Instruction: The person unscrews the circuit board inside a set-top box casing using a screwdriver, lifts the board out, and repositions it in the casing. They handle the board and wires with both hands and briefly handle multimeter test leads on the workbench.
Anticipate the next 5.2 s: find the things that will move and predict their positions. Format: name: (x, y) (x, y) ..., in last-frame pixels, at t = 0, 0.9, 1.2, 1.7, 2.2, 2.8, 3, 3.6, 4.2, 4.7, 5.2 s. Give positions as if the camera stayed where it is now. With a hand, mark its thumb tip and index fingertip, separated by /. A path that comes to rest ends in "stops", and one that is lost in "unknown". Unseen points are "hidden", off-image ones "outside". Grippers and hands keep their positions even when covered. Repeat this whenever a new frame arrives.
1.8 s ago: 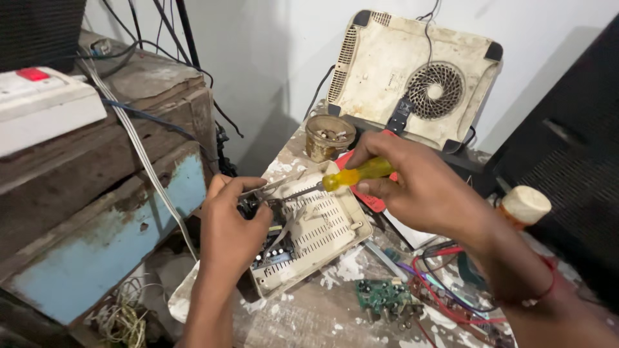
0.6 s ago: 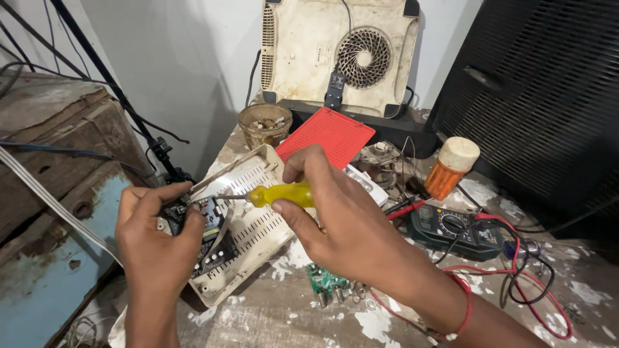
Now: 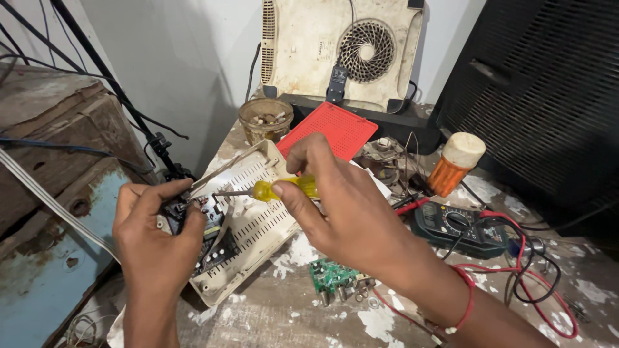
yellow-handled screwdriver: (265, 190) (269, 188) (257, 190) (261, 189) (255, 192) (255, 194) (250, 198) (273, 194) (274, 198) (260, 202) (256, 208)
cream plastic set-top box casing: (242, 220) (241, 220) (241, 219) (241, 221) (239, 222) (240, 222) (238, 223) (243, 221) (241, 224) (236, 227) (232, 229)
left hand: (193, 208)/(185, 183) (194, 207)/(185, 183) (193, 208)/(184, 184) (193, 209)/(186, 185) (191, 207)/(183, 183) (191, 207)/(183, 183) (191, 206)/(183, 183) (191, 209)/(181, 187) (189, 218)/(181, 198) (190, 217)/(179, 193) (188, 216)/(175, 193)
right hand: (278, 191)/(298, 166) (288, 198)/(295, 163) (285, 207)/(284, 180) (278, 183)/(290, 162) (273, 210)/(282, 159) (278, 209)/(283, 181) (274, 216)/(278, 193) (296, 184)/(306, 176) (280, 197)/(310, 218) (279, 220)/(275, 191) (292, 228)/(276, 205)

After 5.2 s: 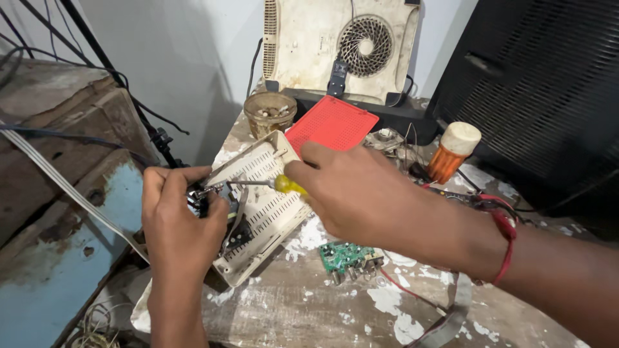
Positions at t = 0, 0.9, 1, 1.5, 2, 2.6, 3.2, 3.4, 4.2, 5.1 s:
yellow-handled screwdriver: (282, 184) (299, 174) (293, 176) (291, 186) (293, 173) (271, 172) (284, 185) (277, 183) (285, 180) (290, 177)
left hand: (215, 194)/(204, 172) (221, 194)/(216, 174) (221, 196)/(217, 176) (215, 196)/(205, 176) (216, 200)/(209, 180) (213, 198)/(205, 176) (209, 199)/(203, 178) (209, 199)/(201, 177) (216, 198)/(208, 177) (215, 200)/(207, 179)
right hand: (317, 201)/(300, 180) (309, 183)/(304, 172) (315, 190)/(305, 176) (298, 192)/(332, 202) (299, 178)/(319, 194) (292, 178)/(280, 161) (291, 197)/(318, 195) (285, 195)/(302, 204) (317, 186)/(291, 168) (311, 196)/(295, 168)

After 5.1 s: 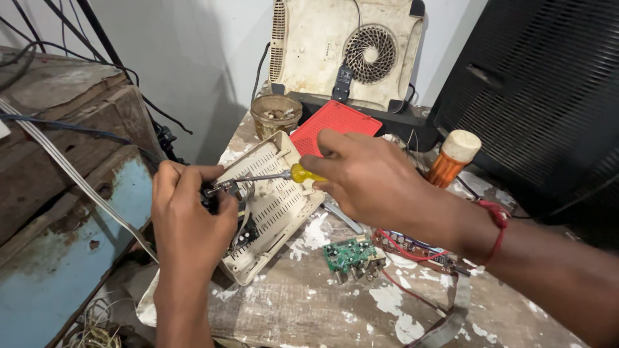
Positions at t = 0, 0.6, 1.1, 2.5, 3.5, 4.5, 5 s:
yellow-handled screwdriver: (299, 173) (293, 161) (284, 163) (298, 161) (299, 153) (301, 151) (302, 157)
right hand: (318, 192)/(304, 165) (313, 143)/(329, 133) (298, 172)/(301, 146) (318, 148)/(334, 131) (328, 148)/(327, 134) (315, 146)/(335, 111) (320, 154)/(332, 126)

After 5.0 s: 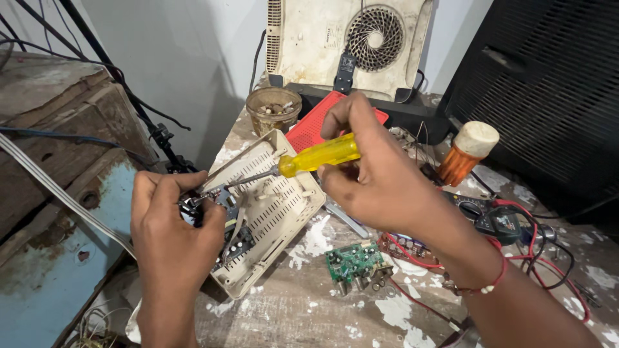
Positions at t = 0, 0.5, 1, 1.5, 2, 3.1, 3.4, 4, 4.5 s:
yellow-handled screwdriver: (290, 165) (287, 155) (295, 160) (238, 175) (230, 180) (267, 173) hidden hidden hidden
cream plastic set-top box casing: (260, 213) (258, 213) (251, 215) (242, 218) (247, 221) (238, 214) (238, 221) (239, 216) (237, 215)
black circuit board with ribbon cable: (229, 225) (227, 225) (222, 228) (216, 230) (221, 225) stops
right hand: (311, 161)/(325, 128) (317, 143)/(329, 125) (263, 177)/(269, 176) (222, 189)/(231, 180) (228, 197)/(237, 181) (242, 174)/(251, 164) (224, 190)/(226, 181) (234, 190)/(228, 180) (228, 191)/(225, 182)

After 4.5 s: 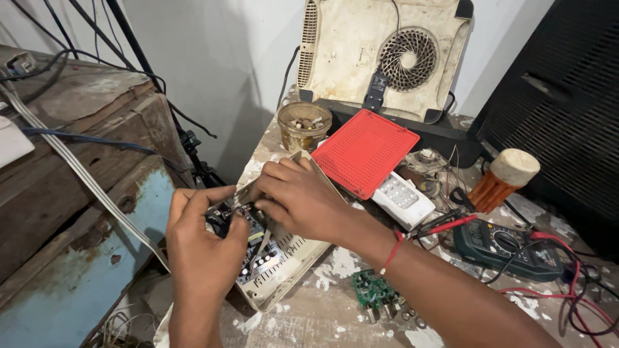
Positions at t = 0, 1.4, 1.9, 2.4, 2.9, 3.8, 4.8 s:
cream plastic set-top box casing: (273, 237) (284, 235) (333, 229) stops
small metal screw: hidden (356, 213) (430, 214) (462, 195) (459, 194) hidden hidden
left hand: (239, 215)/(229, 190) (243, 215)/(231, 195) (300, 201)/(287, 171) (467, 206)/(459, 197) (447, 201)/(444, 198) (616, 293)/(580, 268) outside/(611, 272)
right hand: (261, 209)/(258, 200) (367, 210)/(362, 215) (440, 215)/(435, 219) (476, 194)/(464, 199) (472, 196)/(456, 186) outside outside

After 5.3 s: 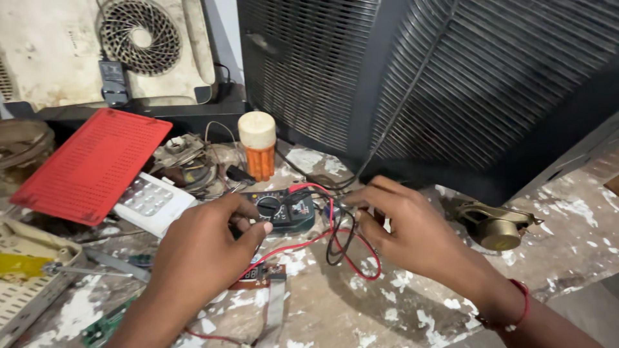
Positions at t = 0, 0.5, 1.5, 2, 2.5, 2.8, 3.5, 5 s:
cream plastic set-top box casing: (29, 280) (29, 280) outside (3, 299) (15, 305) (14, 303) (25, 300) (30, 304)
left hand: (269, 228)/(252, 219) (156, 237)/(135, 227) outside outside outside outside outside outside
right hand: (360, 216)/(346, 200) (203, 242)/(194, 225) outside outside outside outside outside outside

